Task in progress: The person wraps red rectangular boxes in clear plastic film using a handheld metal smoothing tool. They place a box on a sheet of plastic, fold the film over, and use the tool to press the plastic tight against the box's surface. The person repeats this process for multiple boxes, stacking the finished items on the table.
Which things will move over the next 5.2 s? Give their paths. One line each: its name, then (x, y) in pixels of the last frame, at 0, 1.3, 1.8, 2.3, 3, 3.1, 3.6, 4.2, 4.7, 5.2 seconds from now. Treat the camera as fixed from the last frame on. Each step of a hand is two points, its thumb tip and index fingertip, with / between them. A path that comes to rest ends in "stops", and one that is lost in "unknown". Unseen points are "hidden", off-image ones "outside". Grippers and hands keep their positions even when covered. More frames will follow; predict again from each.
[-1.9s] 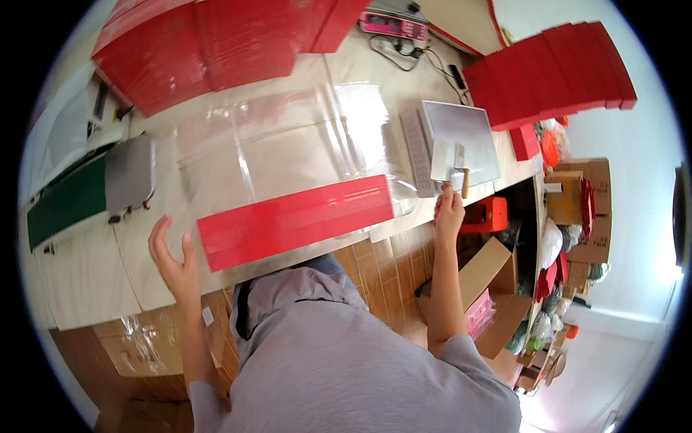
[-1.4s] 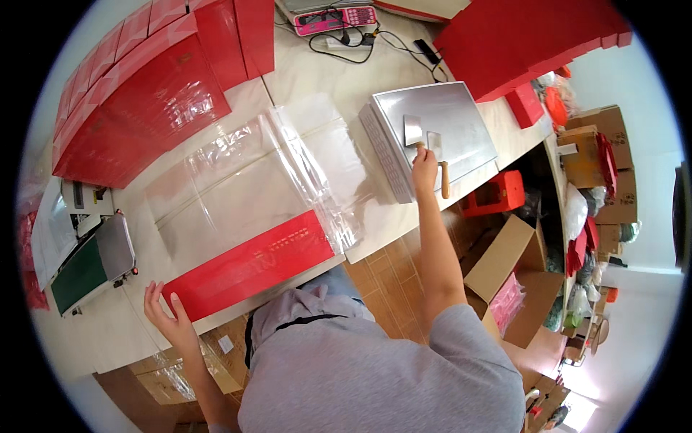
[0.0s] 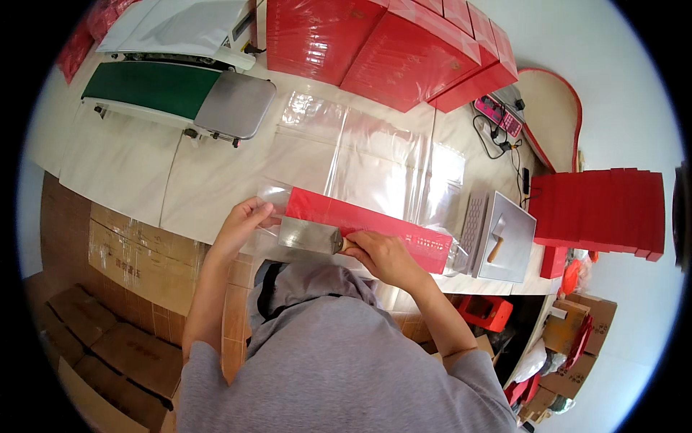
red box wrapped in clear film: (370, 227) (370, 232) (367, 237) (367, 236) (368, 236) (367, 237) (367, 237) (357, 235) (350, 230) (347, 230)
metal spatula with wooden handle: (324, 238) (357, 229) (338, 250) (336, 246) (332, 250) (322, 249) (295, 246) (393, 246) (441, 264) (494, 272)
left hand: (270, 204)/(273, 214) (268, 204)/(271, 212) (269, 205)/(265, 215) (269, 204)/(265, 215) (267, 203)/(269, 215) (266, 203)/(269, 215) (263, 201)/(269, 214) (255, 198)/(260, 210) (249, 196)/(254, 206) (244, 194)/(246, 199)
right hand: (349, 250)/(351, 242) (377, 253)/(380, 245) (355, 280)/(362, 272) (352, 278)/(358, 271) (344, 282)/(349, 274) (334, 280)/(341, 274) (311, 277)/(320, 271) (390, 273)/(394, 282) (438, 285)/(438, 293) (493, 280)/(485, 285)

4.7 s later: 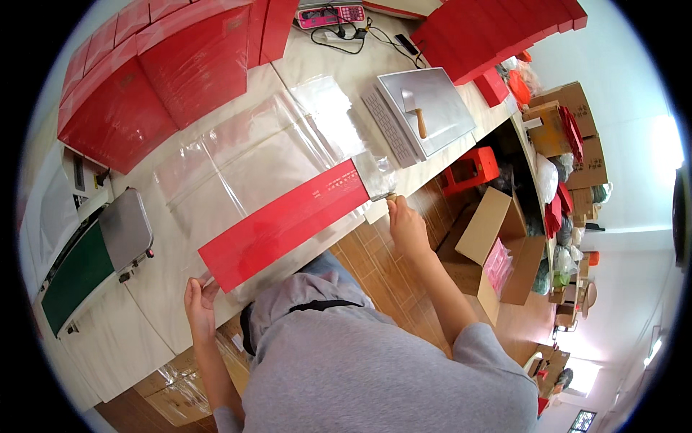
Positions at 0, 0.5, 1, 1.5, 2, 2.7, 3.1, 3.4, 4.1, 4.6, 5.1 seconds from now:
red box wrapped in clear film: (284, 224) (283, 226) (270, 239) (290, 221) (289, 220) (287, 219) (288, 220) (286, 221) (274, 227) (253, 218) (289, 196)
metal spatula with wooden handle: (377, 183) (441, 142) (437, 128) (438, 133) stops
left hand: (191, 280)/(202, 282) (186, 283)/(192, 284) (179, 295)/(184, 297) (191, 285)/(197, 285) (202, 271)/(211, 267) (201, 270)/(208, 277) (197, 272)/(208, 275) (163, 287)/(172, 275) (222, 284)/(232, 272) (172, 304)/(167, 254) (215, 295)/(186, 279)
right hand: (390, 202)/(398, 207) (445, 149)/(443, 158) (431, 138)/(434, 136) (371, 175)/(367, 179) (385, 160)/(382, 163) (382, 161)/(383, 167) (383, 161)/(384, 168) (397, 152)/(396, 157) (282, 255)/(239, 224) (322, 227)/(311, 163) (395, 127)/(399, 117)

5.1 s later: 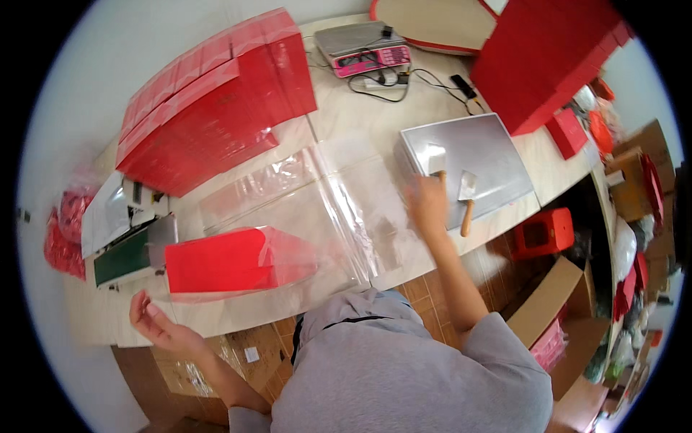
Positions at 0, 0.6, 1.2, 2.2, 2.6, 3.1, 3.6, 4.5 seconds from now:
red box wrapped in clear film: (232, 261) (227, 261) (225, 260) (228, 264) (231, 264) (235, 258) (239, 251) (247, 257)
metal spatula with wooden handle: (438, 169) (414, 164) (328, 247) (286, 264) (268, 273) (305, 263) (299, 282) (279, 269)
left hand: (149, 306)/(143, 291) (259, 255)/(248, 267) (244, 258)/(241, 270) (267, 297)/(254, 286) (248, 302)/(242, 297) (244, 283)/(238, 279) (252, 260)/(245, 257) (232, 246)/(233, 242)
right hand: (404, 194)/(411, 182) (421, 183)/(427, 184) (369, 248)/(365, 238) (336, 264)/(332, 254) (319, 275)/(316, 262) (357, 260)/(351, 248) (351, 277)/(346, 263) (331, 277)/(338, 266)

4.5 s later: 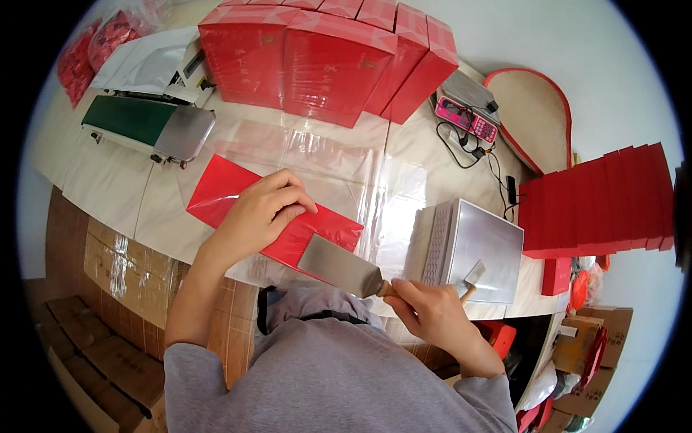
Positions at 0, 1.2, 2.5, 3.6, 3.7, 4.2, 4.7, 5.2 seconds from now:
red box wrapped in clear film: (275, 216) (258, 224) (254, 216) (273, 202) (288, 205) (298, 208) (279, 197) (283, 200)
metal spatula with wooden handle: (353, 272) (364, 242) (469, 243) (469, 251) stops
left hand: (300, 211)/(305, 209) (332, 213)/(341, 180) (144, 174)/(163, 156) (237, 262)/(225, 242) (263, 276)/(260, 259) (215, 146)/(235, 132) (185, 163)/(187, 139) (346, 253)/(337, 241)
right hand: (387, 301)/(399, 295) (394, 264)/(406, 260) (468, 252)/(471, 257) (318, 195)/(332, 174) (331, 183)/(320, 170) (349, 264)/(343, 267) (375, 243)/(379, 239) (456, 291)/(461, 295)

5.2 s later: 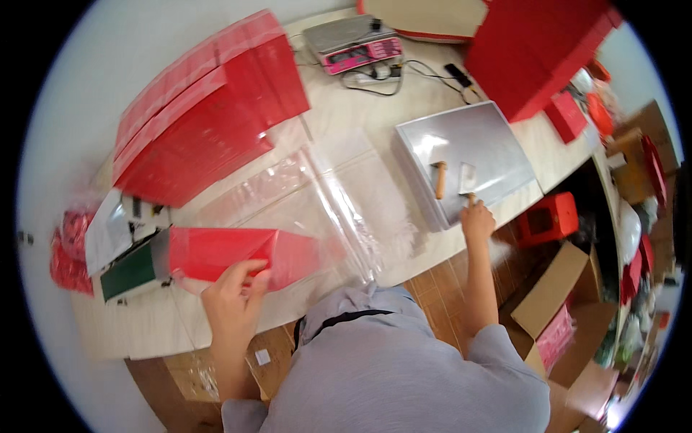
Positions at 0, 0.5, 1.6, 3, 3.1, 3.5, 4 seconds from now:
red box wrapped in clear film: (232, 255) (234, 259) (238, 250) (241, 243) stops
metal spatula with wooden handle: (469, 188) (392, 188) (306, 259) (314, 224) (302, 223) (280, 251) (267, 267)
left hand: (263, 271)/(256, 265) (253, 258)/(246, 265) (251, 256)/(240, 262) (245, 268)/(242, 259) (244, 270)/(241, 261) (243, 289)/(236, 279) (271, 307)/(250, 287)
right hand: (466, 207)/(475, 207) (426, 208)/(426, 201) (353, 266)/(352, 253) (360, 227)/(364, 218) (346, 227)/(349, 216) (325, 256)/(325, 241) (313, 274)/(310, 260)

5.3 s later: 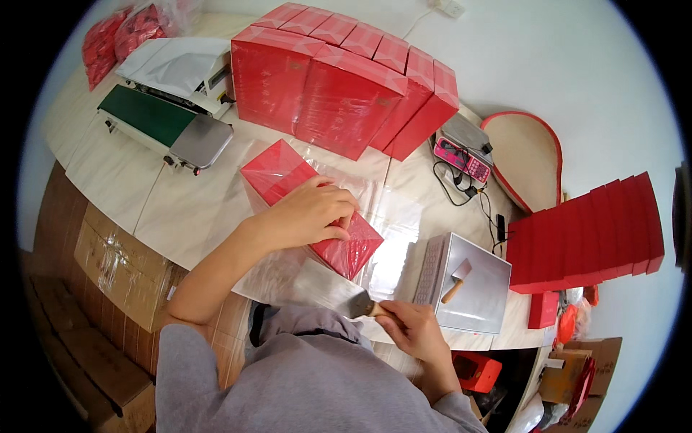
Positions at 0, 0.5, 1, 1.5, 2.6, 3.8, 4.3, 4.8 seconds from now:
red box wrapped in clear film: (311, 211) (311, 212) (316, 210) (308, 214) (300, 225) (305, 218) (320, 214) (314, 217)
metal spatula with wooden handle: (353, 302) (338, 273) (352, 268) (368, 276) (264, 174) (278, 166) (370, 264) (371, 272)
left hand: (345, 239)/(336, 230) (344, 240)/(335, 229) (285, 165)/(284, 166) (224, 177)/(242, 167) (251, 189)/(263, 184) (244, 170)/(265, 170) (255, 161)/(272, 155) (242, 157)/(261, 151)
right hand: (377, 317)/(382, 306) (367, 298)/(372, 288) (378, 300)/(381, 292) (392, 310)/(396, 302) (286, 193)/(301, 189) (306, 184)/(315, 182) (388, 290)/(402, 288) (391, 298)/(408, 299)

